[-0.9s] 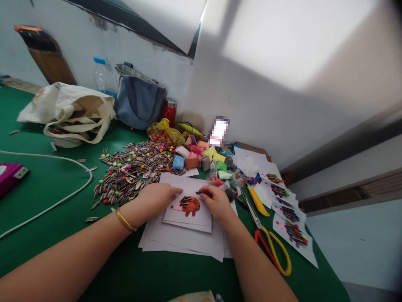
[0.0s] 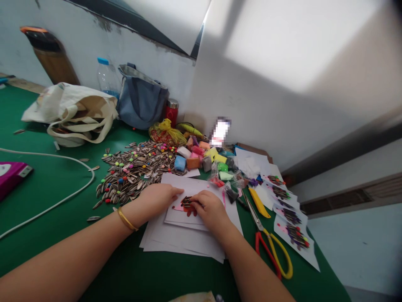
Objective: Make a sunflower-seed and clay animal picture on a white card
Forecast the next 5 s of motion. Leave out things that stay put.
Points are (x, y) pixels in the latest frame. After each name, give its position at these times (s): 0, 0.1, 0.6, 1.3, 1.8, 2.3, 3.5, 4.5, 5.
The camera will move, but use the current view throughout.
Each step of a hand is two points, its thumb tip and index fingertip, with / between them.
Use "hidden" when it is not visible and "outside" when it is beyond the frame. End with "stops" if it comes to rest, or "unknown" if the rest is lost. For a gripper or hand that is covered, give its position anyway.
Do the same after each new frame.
left hand: (176, 197)/(183, 192) (176, 196)/(183, 192) (176, 197)/(183, 192) (176, 197)/(183, 192) (183, 189)/(184, 186) (192, 183)/(193, 202) (175, 195)/(181, 193) (176, 195)/(181, 193) (185, 188)/(185, 185)
right hand: (193, 202)/(188, 202) (193, 202)/(188, 202) (193, 202)/(188, 202) (194, 202)/(190, 204) (196, 200)/(191, 200) (180, 211)/(179, 205) (201, 202)/(200, 204) (196, 201)/(194, 205) (197, 201)/(196, 203)

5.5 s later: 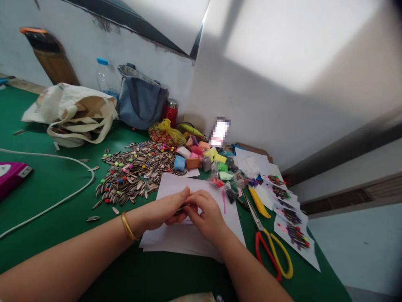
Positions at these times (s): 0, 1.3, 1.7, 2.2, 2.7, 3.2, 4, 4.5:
left hand: (191, 188)/(195, 212) (176, 193)/(179, 192) (176, 193)/(179, 192) (183, 180)/(183, 186) (172, 176)/(188, 183) (184, 184)/(193, 191) (196, 193)/(192, 204) (195, 196)/(193, 203)
right hand: (187, 206)/(184, 204) (189, 207)/(188, 210) (190, 207)/(188, 208) (190, 207)/(189, 206) (190, 205)/(185, 199) (189, 204)/(184, 199) (197, 202)/(188, 195) (200, 199)/(197, 199)

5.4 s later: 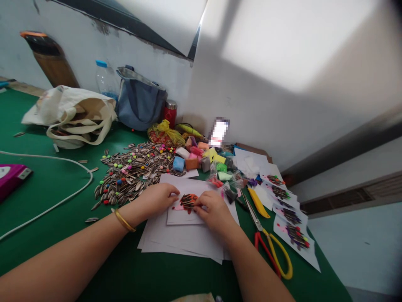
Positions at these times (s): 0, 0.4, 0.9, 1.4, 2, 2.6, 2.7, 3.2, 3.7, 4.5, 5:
striped sunflower seed: hidden hidden hidden hidden hidden hidden hidden (191, 198) (197, 191) (191, 195) (190, 195)
left hand: (176, 198)/(179, 195) (176, 198)/(179, 195) (176, 197)/(178, 195) (176, 198)/(178, 196) (176, 198)/(179, 196) (170, 175)/(188, 182) (171, 175)/(190, 184) (194, 196)/(188, 203) (178, 189)/(184, 187) (180, 196)/(188, 194) (180, 197)/(188, 197)
right hand: (195, 207)/(195, 208) (195, 206)/(194, 208) (194, 207)/(195, 207) (195, 206)/(192, 206) (195, 206)/(193, 207) (183, 207)/(180, 200) (181, 208)/(179, 200) (195, 197)/(192, 197) (201, 190)/(198, 191) (196, 193)/(192, 194) (194, 193)/(191, 195)

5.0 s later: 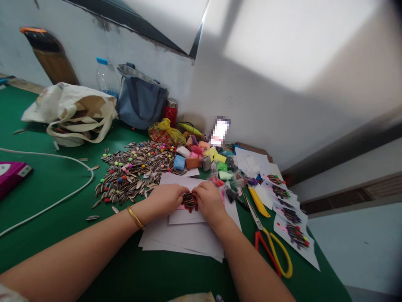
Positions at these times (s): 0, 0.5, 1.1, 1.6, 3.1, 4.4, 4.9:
small handful of sunflower seeds: hidden hidden (174, 189) (178, 200) hidden hidden hidden
left hand: (181, 196)/(188, 196) (181, 196)/(189, 195) (169, 169)/(183, 173) (177, 173)/(195, 181) (183, 185)/(183, 190) (179, 176)/(183, 179) (181, 187)/(182, 191)
right hand: (195, 192)/(192, 194) (196, 193)/(191, 194) (201, 191)/(196, 184) (190, 197)/(185, 191) (196, 197)/(193, 198) (203, 193)/(198, 190) (199, 199)/(195, 200)

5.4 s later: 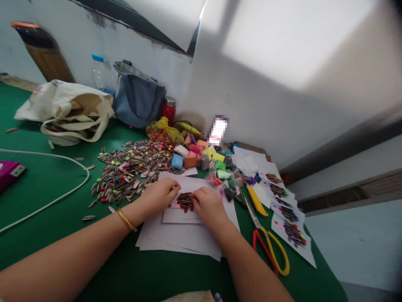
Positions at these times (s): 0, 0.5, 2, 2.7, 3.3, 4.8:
left hand: (180, 187)/(181, 192) (181, 189)/(181, 192) (180, 176)/(185, 181) (181, 184)/(181, 187) (180, 185)/(181, 188) (182, 186)/(182, 189)

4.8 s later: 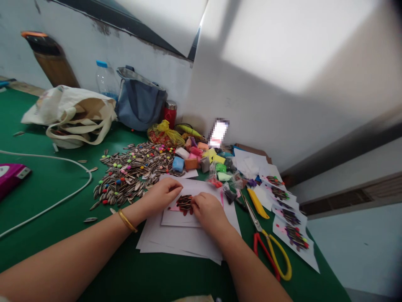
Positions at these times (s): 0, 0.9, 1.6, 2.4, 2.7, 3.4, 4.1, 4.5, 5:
small handful of sunflower seeds: hidden hidden hidden (141, 161) (145, 166) (187, 202) (185, 207) hidden hidden
striped sunflower seed: hidden hidden hidden hidden hidden hidden (190, 200) (199, 195) (195, 197)
left hand: (183, 188)/(183, 192) (168, 176)/(169, 174) (149, 172)/(152, 174) (141, 153)/(142, 158) (152, 159)/(150, 159) (189, 191)/(185, 200) (193, 196)/(187, 206) (181, 183)/(182, 186) (174, 191)/(177, 191)
right hand: (194, 203)/(193, 208) (205, 195)/(199, 191) (204, 196)/(199, 192) (204, 196)/(199, 192) (203, 196)/(198, 192) (194, 202)/(189, 198) (192, 203)/(189, 203) (204, 195)/(201, 196) (200, 196)/(196, 198)

